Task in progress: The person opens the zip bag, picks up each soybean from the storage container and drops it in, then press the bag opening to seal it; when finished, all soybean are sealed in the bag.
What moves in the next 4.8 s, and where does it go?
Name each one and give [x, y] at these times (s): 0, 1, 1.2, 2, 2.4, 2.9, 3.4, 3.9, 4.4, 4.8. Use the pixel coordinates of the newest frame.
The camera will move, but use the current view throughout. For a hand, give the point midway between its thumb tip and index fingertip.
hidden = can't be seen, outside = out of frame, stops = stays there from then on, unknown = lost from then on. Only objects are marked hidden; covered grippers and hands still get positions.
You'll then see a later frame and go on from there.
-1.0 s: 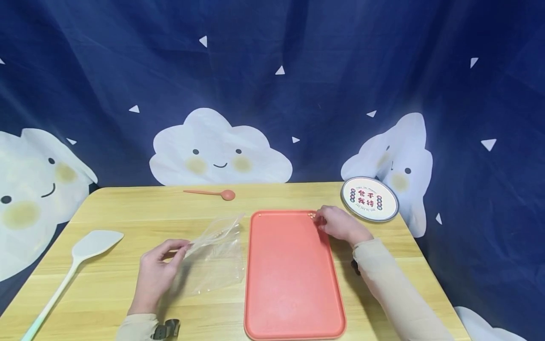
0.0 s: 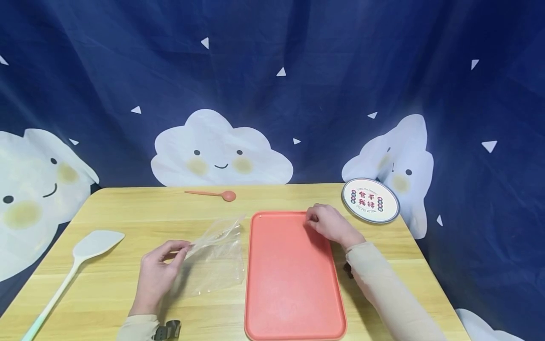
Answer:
soybean: [307, 222] [227, 219] [217, 227] hidden hidden hidden hidden hidden hidden hidden
right hand: [305, 223] [224, 220] [214, 228] [233, 215] [286, 205] [312, 218] [315, 223] [315, 220] [315, 220] [307, 217]

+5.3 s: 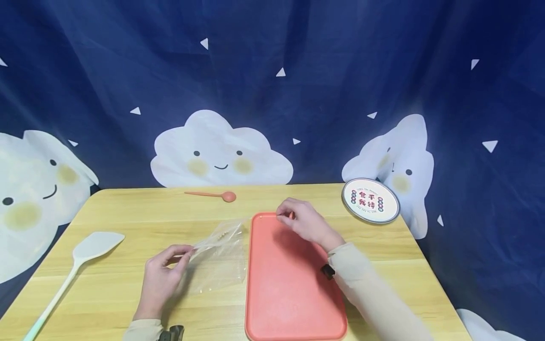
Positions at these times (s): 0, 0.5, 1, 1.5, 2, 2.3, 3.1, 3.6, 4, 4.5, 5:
soybean: [278, 216] [236, 224] [217, 232] hidden hidden hidden hidden hidden hidden hidden hidden
soybean: hidden hidden hidden hidden hidden hidden [306, 221] [296, 215] [263, 215] [224, 228] hidden
right hand: [275, 218] [235, 226] [215, 234] [236, 222] [289, 215] [303, 221] [309, 226] [293, 217] [261, 218] [222, 229] [221, 232]

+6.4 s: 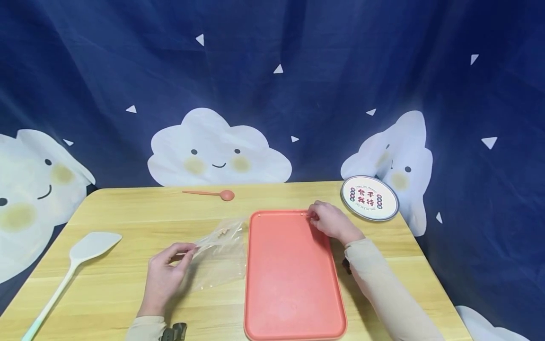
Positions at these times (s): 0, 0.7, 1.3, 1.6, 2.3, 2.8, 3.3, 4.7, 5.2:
soybean: hidden hidden [298, 212] [275, 216] [220, 226] hidden hidden hidden hidden
soybean: hidden hidden hidden hidden hidden hidden hidden [298, 212] [270, 211]
right hand: [308, 220] [312, 221] [296, 215] [273, 218] [217, 228] [230, 223] [289, 209] [296, 214] [269, 212]

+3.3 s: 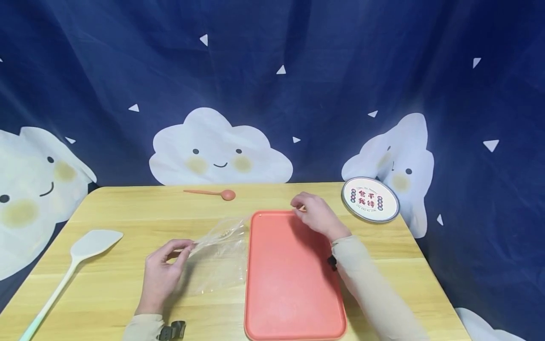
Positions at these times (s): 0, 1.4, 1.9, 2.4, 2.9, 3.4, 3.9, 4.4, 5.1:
soybean: hidden [299, 212] [272, 211] [231, 220] [221, 229] hidden hidden hidden hidden
right hand: [290, 209] [297, 215] [270, 212] [229, 221] [218, 231] [258, 213] [300, 213] [308, 218] [311, 218]

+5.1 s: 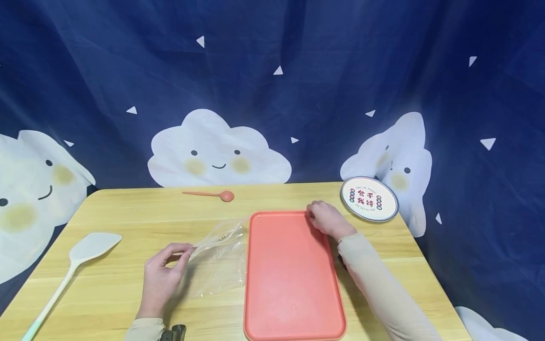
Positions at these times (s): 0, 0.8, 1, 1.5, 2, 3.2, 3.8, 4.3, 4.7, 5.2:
soybean: hidden [294, 208] [276, 210] [229, 223] [215, 233] hidden hidden hidden hidden hidden
soybean: hidden hidden hidden hidden hidden hidden hidden hidden [303, 213] [273, 215]
right hand: [309, 218] [292, 210] [274, 212] [228, 224] [213, 235] [304, 214] [310, 220] [309, 218] [302, 214] [271, 218]

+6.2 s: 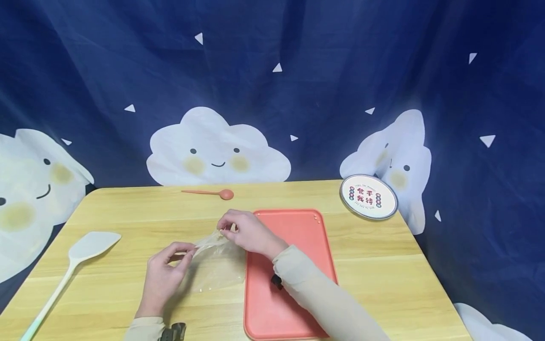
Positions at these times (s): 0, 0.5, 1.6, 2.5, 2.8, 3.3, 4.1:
soybean: hidden hidden hidden [308, 220] [296, 213] [256, 216] [220, 233]
right hand: [217, 232] [233, 224] [315, 223] [307, 221] [293, 216] [253, 220] [217, 234]

